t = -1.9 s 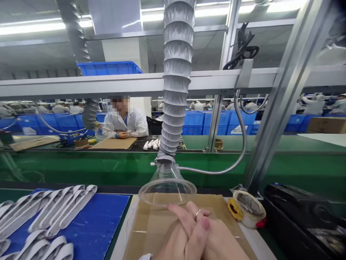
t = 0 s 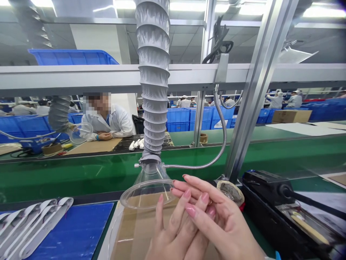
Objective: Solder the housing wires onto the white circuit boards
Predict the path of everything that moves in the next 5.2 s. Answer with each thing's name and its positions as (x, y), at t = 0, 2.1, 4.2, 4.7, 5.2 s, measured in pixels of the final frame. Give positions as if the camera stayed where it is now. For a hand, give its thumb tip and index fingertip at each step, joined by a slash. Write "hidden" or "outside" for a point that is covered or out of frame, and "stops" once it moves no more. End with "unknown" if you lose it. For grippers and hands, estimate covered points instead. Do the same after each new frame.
left hand: (199, 226)/(214, 210) (188, 229)/(212, 219) unknown
right hand: (190, 200)/(181, 179) (185, 209)/(172, 189) unknown

